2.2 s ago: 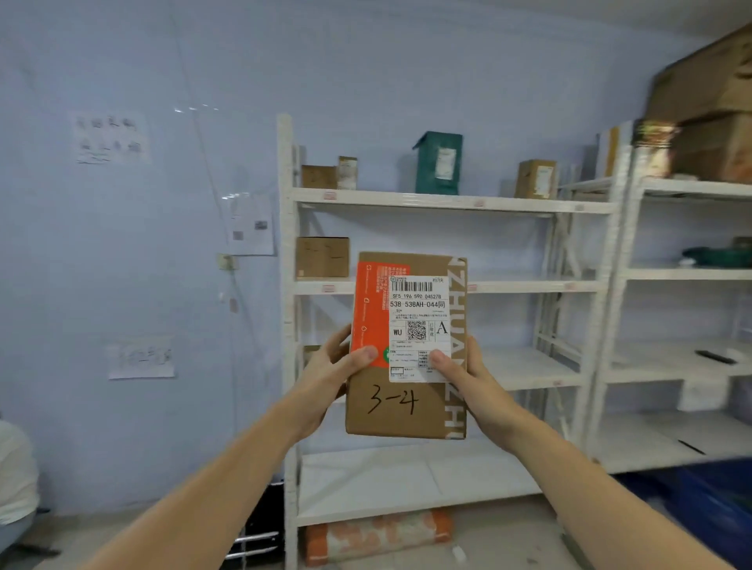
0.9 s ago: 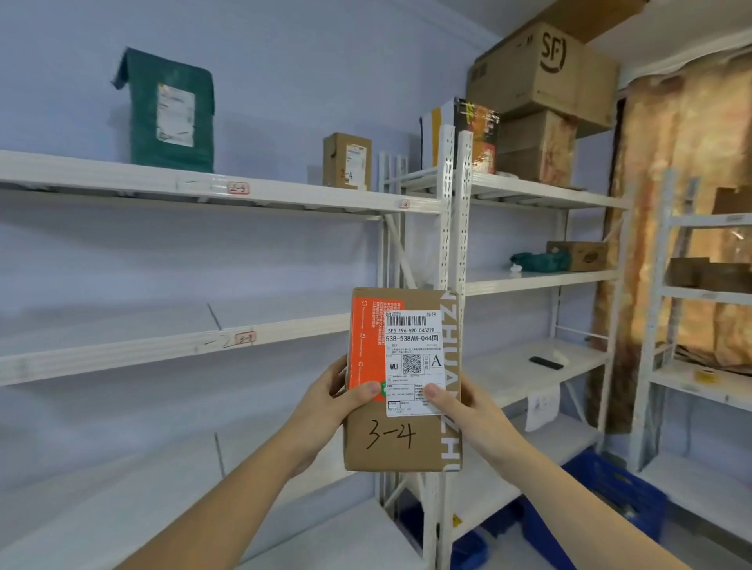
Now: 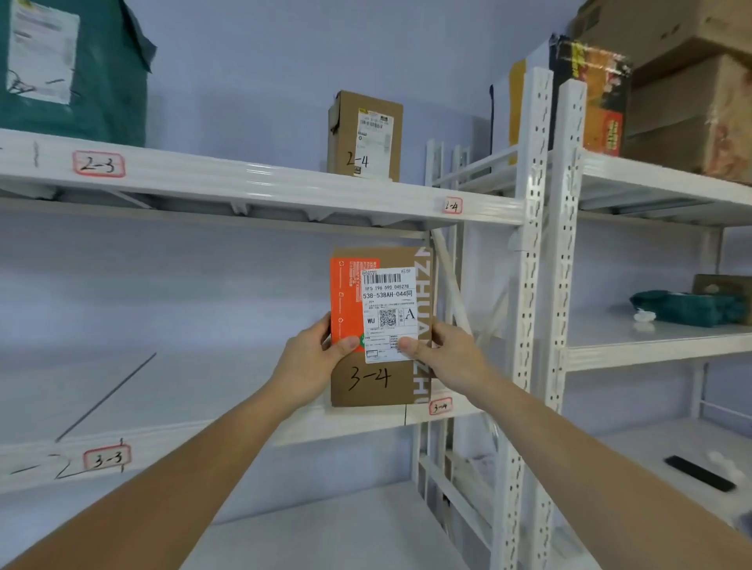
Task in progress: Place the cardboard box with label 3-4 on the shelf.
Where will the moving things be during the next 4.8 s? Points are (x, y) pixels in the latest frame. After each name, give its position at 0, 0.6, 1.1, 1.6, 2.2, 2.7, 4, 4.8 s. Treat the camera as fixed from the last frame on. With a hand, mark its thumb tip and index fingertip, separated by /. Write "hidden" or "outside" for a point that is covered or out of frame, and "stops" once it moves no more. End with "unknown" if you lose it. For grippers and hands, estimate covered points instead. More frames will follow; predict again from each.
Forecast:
left hand: (358, 332)/(352, 307) (358, 332)/(343, 314) (357, 327)/(334, 317) (306, 357)/(278, 334) unknown
right hand: (399, 339)/(403, 324) (382, 335)/(387, 319) (380, 329)/(386, 316) (363, 303)/(358, 286) outside unknown

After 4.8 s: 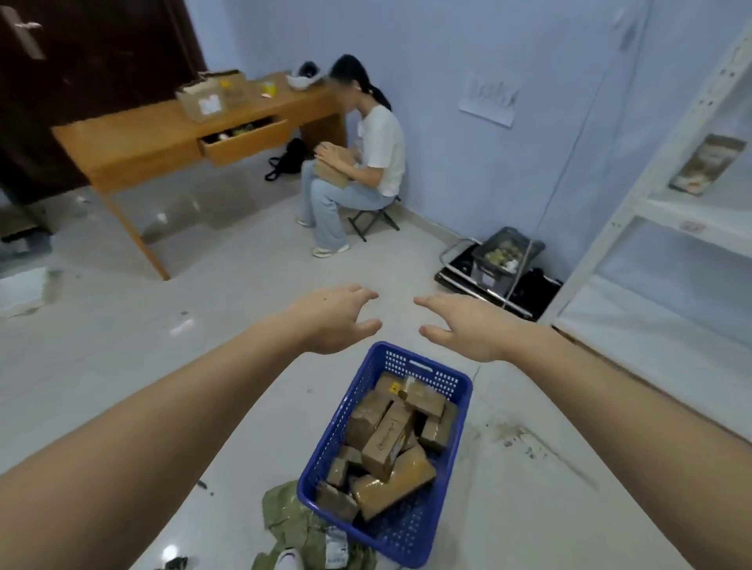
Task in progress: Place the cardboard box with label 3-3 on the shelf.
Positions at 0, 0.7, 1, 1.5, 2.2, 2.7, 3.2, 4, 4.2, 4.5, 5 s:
tall cardboard box with yellow sticker, labeled 3-3: (388, 438) (388, 438) (388, 438) (388, 434) (404, 387) (414, 287) (417, 172) hidden hidden hidden hidden
left hand: (382, 318)/(377, 288) (356, 448)/(359, 434) (362, 459)/(359, 447) (377, 442)/(372, 447) (408, 401)/(390, 377) (406, 301)/(411, 255) (388, 197)/(442, 90) unknown
right hand: (420, 325)/(415, 291) (384, 465)/(391, 456) (378, 488)/(384, 476) (382, 446)/(392, 450) (382, 433)/(412, 410) (447, 288)/(494, 242) (495, 58)/outside unknown

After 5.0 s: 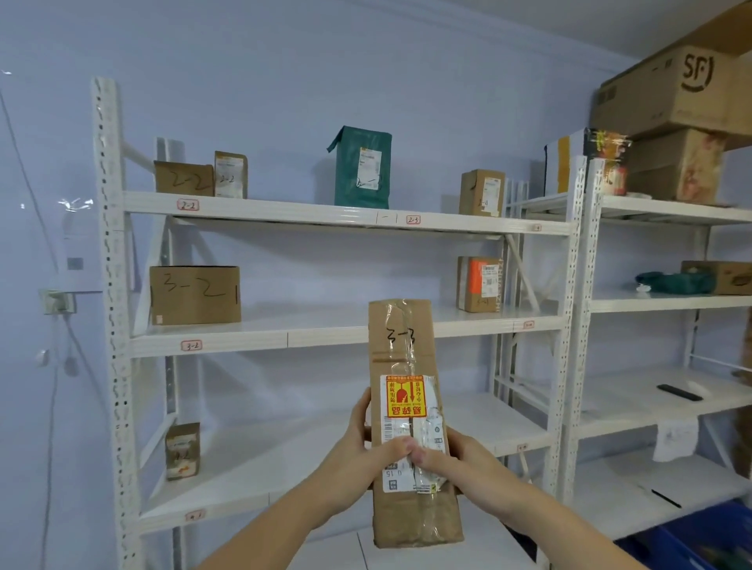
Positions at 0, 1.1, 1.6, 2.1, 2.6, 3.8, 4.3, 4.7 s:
tall cardboard box with yellow sticker, labeled 3-3: (411, 421) (370, 277) (361, 277) (359, 275) (376, 274) hidden hidden hidden
left hand: (414, 442)/(379, 386) (370, 291)/(364, 277) (361, 290)/(355, 280) (359, 284)/(350, 283) (355, 310)/(339, 303) unknown
right hand: (407, 447)/(402, 421) (370, 300)/(369, 285) (363, 300)/(363, 287) (362, 296)/(367, 287) (370, 306)/(362, 296) unknown

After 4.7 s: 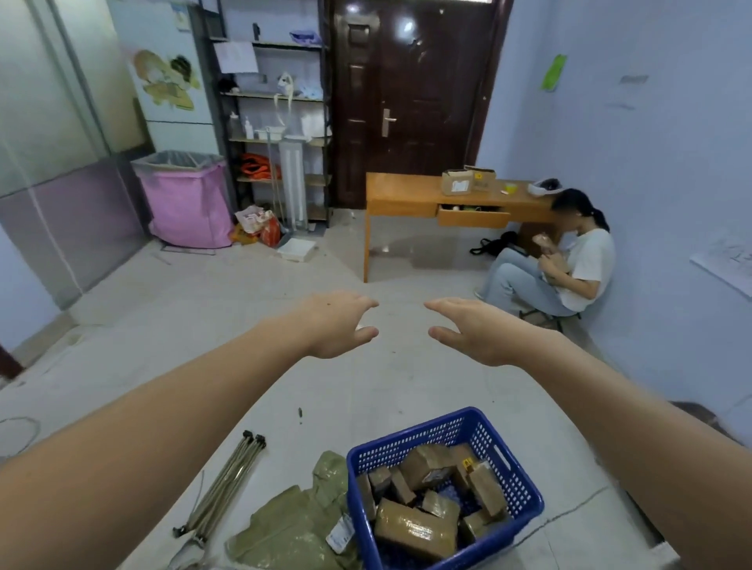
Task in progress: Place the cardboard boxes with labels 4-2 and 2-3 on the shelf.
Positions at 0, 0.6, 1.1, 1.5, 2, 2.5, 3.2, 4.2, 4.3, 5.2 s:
small cardboard box labeled 2-3: (488, 491) (488, 491) (488, 491) (488, 491) (488, 491) (487, 480) (470, 484) (465, 493) (464, 493) (483, 506)
left hand: (377, 324)/(375, 297) (461, 325)/(469, 311) (499, 350)/(509, 345) (474, 386)/(481, 387) (456, 460)/(462, 457) (454, 467)/(459, 463) (478, 456)/(476, 469) (448, 493)/(447, 491) (448, 493)/(446, 491) (490, 484)/(485, 496)
right hand: (431, 326)/(427, 296) (492, 345)/(501, 330) (526, 381)/(538, 377) (489, 416)/(497, 415) (475, 483)/(495, 474) (472, 482)/(502, 473) (482, 481)/(466, 475) (451, 480)/(467, 502) (451, 483)/(467, 504) (469, 498)/(485, 517)

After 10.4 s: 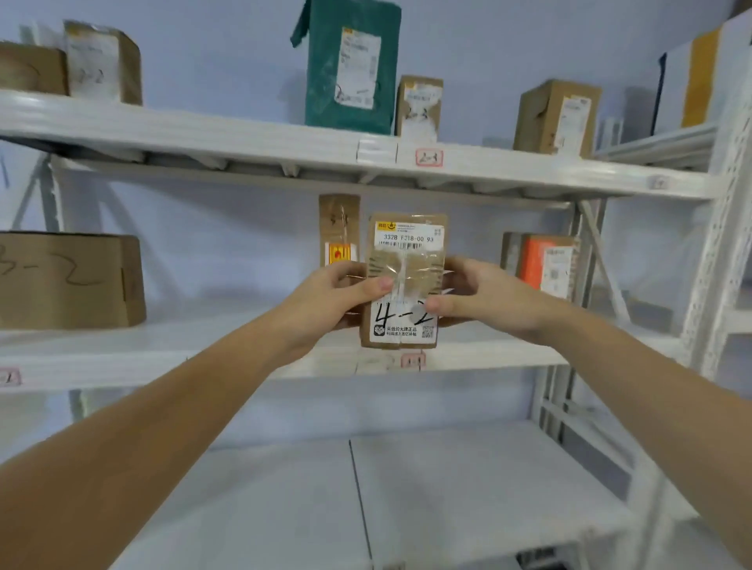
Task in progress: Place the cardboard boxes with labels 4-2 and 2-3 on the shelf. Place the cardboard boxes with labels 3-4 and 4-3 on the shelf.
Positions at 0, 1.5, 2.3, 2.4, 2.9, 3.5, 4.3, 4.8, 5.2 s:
small cardboard box labeled 4-2: (403, 281) (113, 568) (119, 498) (118, 497) (104, 505) (104, 505) hidden hidden hidden
left hand: (389, 284)/(383, 274) outside (98, 516)/(91, 535) (90, 526)/(82, 543) outside/(5, 559) outside unknown
right hand: (421, 308)/(417, 273) outside/(138, 549) (113, 527)/(139, 488) (109, 533)/(138, 483) (94, 540)/(110, 505) outside unknown

